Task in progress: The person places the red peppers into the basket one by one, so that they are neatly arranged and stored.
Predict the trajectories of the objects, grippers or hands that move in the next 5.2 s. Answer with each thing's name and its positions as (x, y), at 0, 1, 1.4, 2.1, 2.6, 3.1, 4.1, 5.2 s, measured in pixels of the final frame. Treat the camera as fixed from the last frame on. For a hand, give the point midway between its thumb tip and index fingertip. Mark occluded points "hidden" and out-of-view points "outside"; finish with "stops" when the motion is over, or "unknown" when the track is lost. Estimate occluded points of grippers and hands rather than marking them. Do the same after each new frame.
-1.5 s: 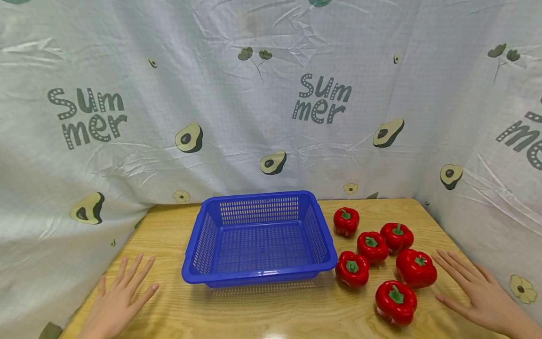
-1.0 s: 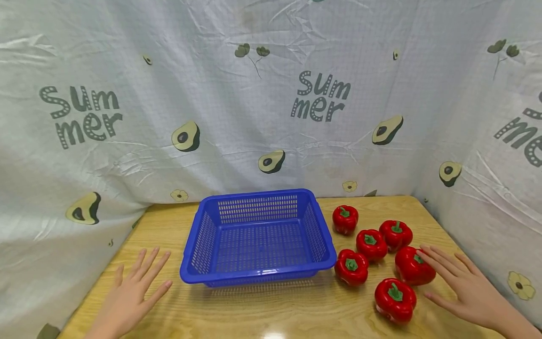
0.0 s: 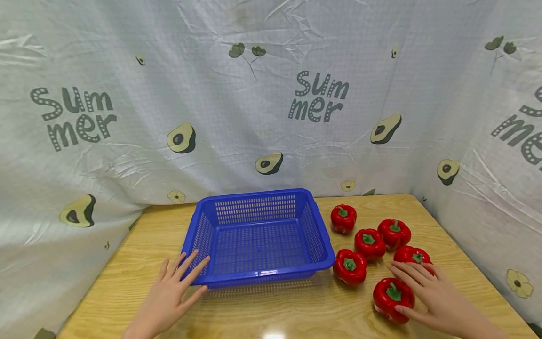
red bell pepper: (393, 299) (393, 299) (392, 300) (390, 296) (387, 288) (379, 271) (347, 243) (309, 215)
right hand: (385, 288) (378, 301) (378, 301) (377, 298) (372, 290) (363, 273) (332, 243) (297, 216)

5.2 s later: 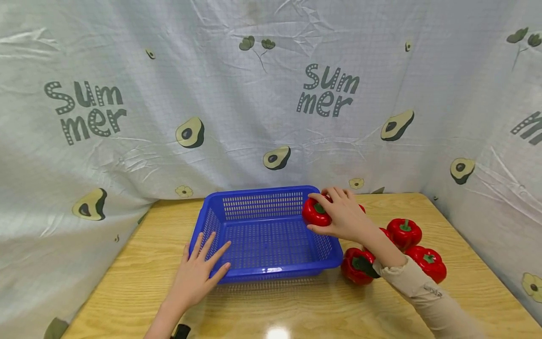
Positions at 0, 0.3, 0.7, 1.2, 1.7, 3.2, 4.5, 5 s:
red bell pepper: (318, 212) (308, 202) (296, 193) (291, 191) (291, 198) (298, 211) stops
right hand: (304, 212) (296, 202) (285, 189) (283, 187) (281, 192) (288, 207) (290, 204) (291, 201)

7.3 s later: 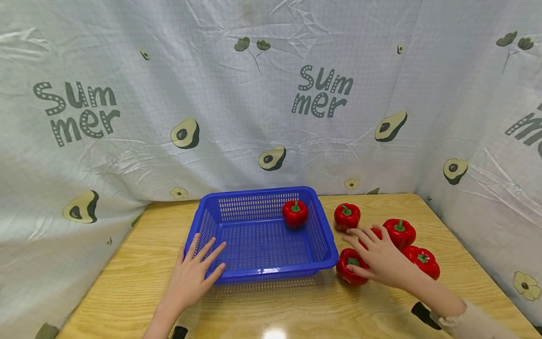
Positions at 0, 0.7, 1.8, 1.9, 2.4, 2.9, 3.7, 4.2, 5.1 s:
red bell pepper: (352, 266) (352, 266) (352, 267) (352, 267) (352, 267) (353, 267) (359, 259) (363, 243) (343, 221)
right hand: (340, 252) (343, 269) (342, 270) (342, 270) (342, 271) (343, 271) (348, 263) (351, 246) (331, 227)

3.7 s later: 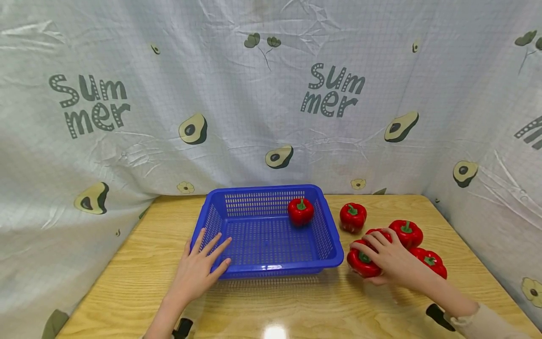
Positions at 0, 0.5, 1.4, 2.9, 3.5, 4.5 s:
red bell pepper: (365, 259) (370, 243) (350, 221) (314, 216) (309, 220) (307, 230)
right hand: (353, 263) (357, 245) (337, 226) (303, 223) (300, 225) (297, 234)

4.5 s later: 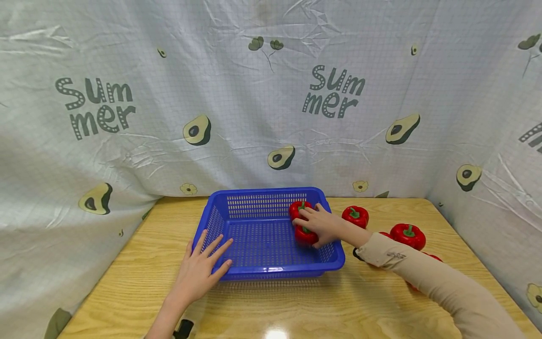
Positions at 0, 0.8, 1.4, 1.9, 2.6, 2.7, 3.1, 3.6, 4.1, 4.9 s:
right hand: (298, 236) (297, 236) (298, 235) (304, 237) (327, 232) (330, 230) (343, 229) (352, 225) (355, 221) (344, 217)

